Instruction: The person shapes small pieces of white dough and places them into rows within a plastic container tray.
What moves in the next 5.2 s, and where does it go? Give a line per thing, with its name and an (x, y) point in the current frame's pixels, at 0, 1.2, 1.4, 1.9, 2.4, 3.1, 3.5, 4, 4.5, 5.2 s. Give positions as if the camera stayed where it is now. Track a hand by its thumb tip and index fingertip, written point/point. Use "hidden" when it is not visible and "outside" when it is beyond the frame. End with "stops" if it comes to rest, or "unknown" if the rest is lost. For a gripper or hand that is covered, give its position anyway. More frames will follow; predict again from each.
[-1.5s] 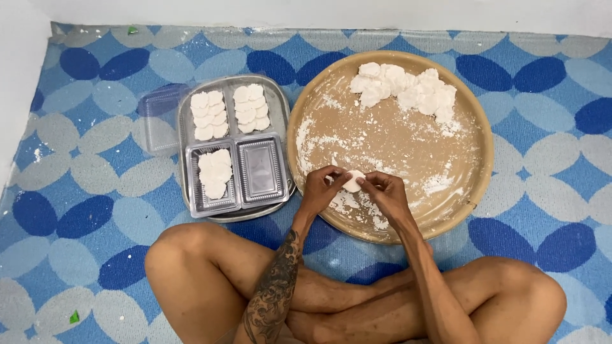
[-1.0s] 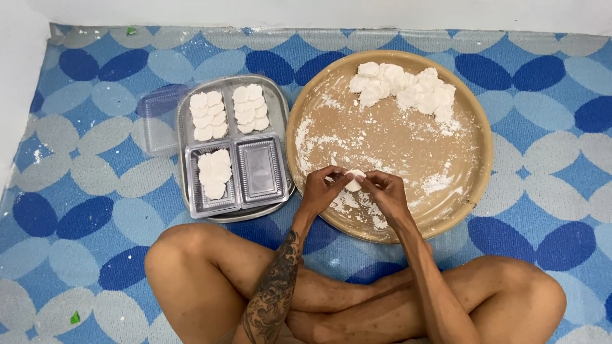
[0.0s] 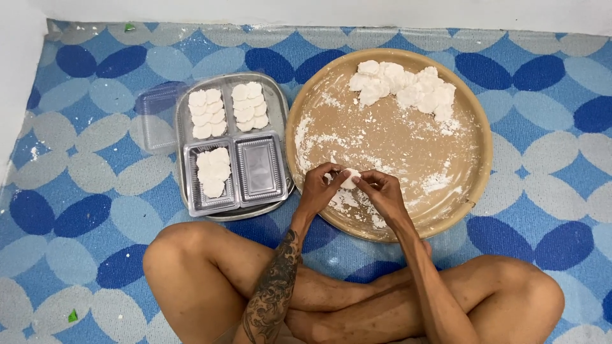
flat white dough piece: (350, 179) (350, 184) (350, 184) (350, 181) (346, 179) (237, 167) (228, 173) (231, 173) (229, 178) (227, 182)
left hand: (349, 173)/(346, 171) (350, 177)/(349, 174) (352, 177)/(350, 173) (348, 176)/(347, 174) (340, 180)/(338, 168) (211, 169)/(209, 164) (209, 190)/(206, 170) (219, 190)/(212, 177) (205, 180)/(204, 167) (205, 189)/(206, 173)
right hand: (355, 182)/(356, 182) (353, 181)/(356, 176) (352, 183)/(355, 179) (351, 183)/(354, 181) (350, 182)/(353, 179) (238, 166)/(238, 160) (228, 171)/(228, 167) (232, 170)/(231, 166) (230, 176)/(227, 170) (225, 190)/(223, 172)

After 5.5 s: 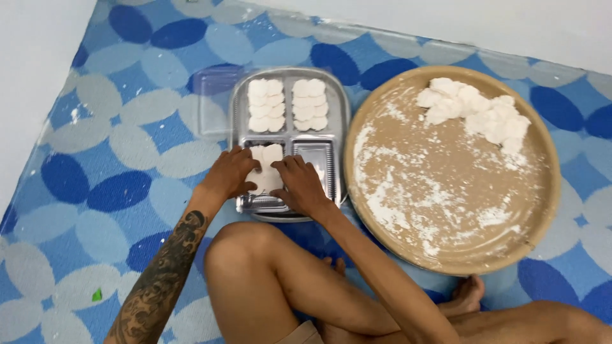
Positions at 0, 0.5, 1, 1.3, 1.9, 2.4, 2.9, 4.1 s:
flat white dough piece: (274, 183) (273, 192) (273, 201) stops
flat white dough piece: hidden hidden hidden hidden (486, 156) (444, 197) (430, 221) (426, 216)
flat white dough piece: (255, 183) (254, 191) (253, 200) stops
left hand: (252, 189)/(256, 171) (351, 173)/(354, 162) (458, 164)/(456, 159) (454, 157)/(455, 154) (454, 162)/(455, 156) (425, 205)/(423, 195) (404, 225)/(405, 211) (425, 217)/(417, 215)
right hand: (275, 192)/(273, 166) (403, 186)/(407, 166) (484, 164)/(510, 144) (481, 150)/(501, 133) (484, 157)/(495, 155) (443, 198)/(447, 189) (434, 222)/(438, 216) (432, 219)/(435, 212)

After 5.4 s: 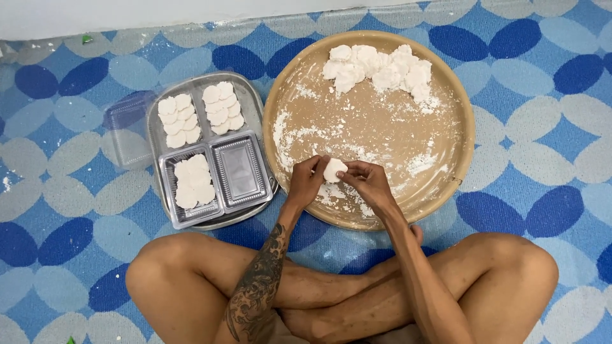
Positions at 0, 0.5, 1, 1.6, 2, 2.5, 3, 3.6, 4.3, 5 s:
left hand: (327, 160)/(330, 172) (336, 168)/(329, 171) (338, 167)/(331, 164) (335, 165)/(331, 162) (335, 163)/(334, 153) (336, 165)/(335, 159) (335, 164)/(333, 159) (336, 166)/(333, 163) (337, 167)/(331, 167) (322, 154)/(332, 169)
right hand: (338, 177)/(339, 170) (341, 172)/(342, 170) (343, 174)/(344, 171) (340, 170)/(342, 167) (342, 168)/(344, 169) (339, 169)/(341, 169) (339, 169)/(340, 168) (341, 167)/(346, 158) (340, 170)/(341, 168) (341, 169)/(338, 165)

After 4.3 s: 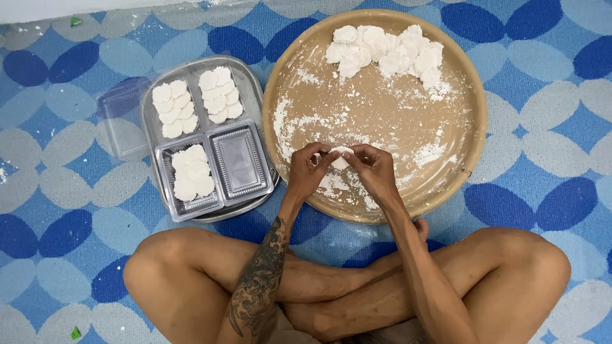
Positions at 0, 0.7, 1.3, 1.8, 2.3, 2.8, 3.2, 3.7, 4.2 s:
left hand: (341, 154)/(334, 154) (325, 141)/(335, 156) (337, 152)/(336, 152) (339, 159)/(333, 153) (339, 157)/(334, 152) (340, 156)/(332, 152) (338, 155)/(333, 151) stops

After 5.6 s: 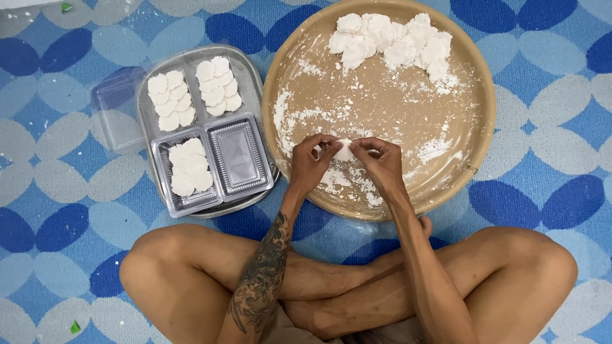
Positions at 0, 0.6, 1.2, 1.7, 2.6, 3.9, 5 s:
left hand: (341, 144)/(338, 143) (341, 145)/(339, 144) (341, 149)/(335, 144) (345, 150)/(337, 138) (342, 148)/(339, 143) (294, 125)/(296, 121) (334, 154)/(334, 148)
right hand: (348, 149)/(351, 146) (349, 149)/(350, 148) (347, 155)/(348, 154) (346, 153)/(348, 146) (345, 158)/(346, 153) (332, 178)/(323, 176) (347, 162)/(350, 150)

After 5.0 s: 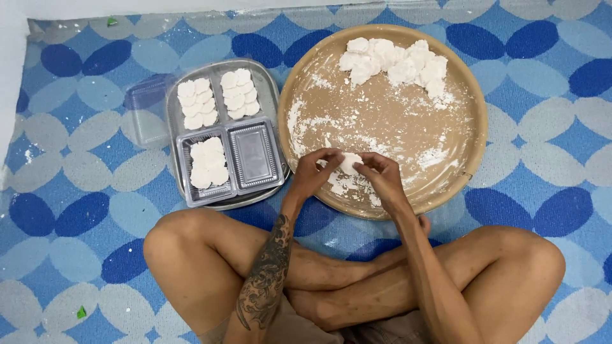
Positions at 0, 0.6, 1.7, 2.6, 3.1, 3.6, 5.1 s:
flat white dough piece: (350, 163) (345, 166) (345, 164) (347, 162) (349, 163) (349, 157) (208, 153)
left hand: (343, 160)/(342, 156) (344, 161)/(340, 160) (349, 166)/(341, 170) (340, 158)/(341, 168) (349, 164)/(343, 165) (347, 166)/(342, 162) (206, 154)/(202, 151)
right hand: (354, 169)/(356, 158) (349, 170)/(352, 166) (353, 164)/(353, 159) (349, 165)/(354, 157) (352, 163)/(354, 160) (351, 164)/(356, 161) (210, 155)/(211, 145)

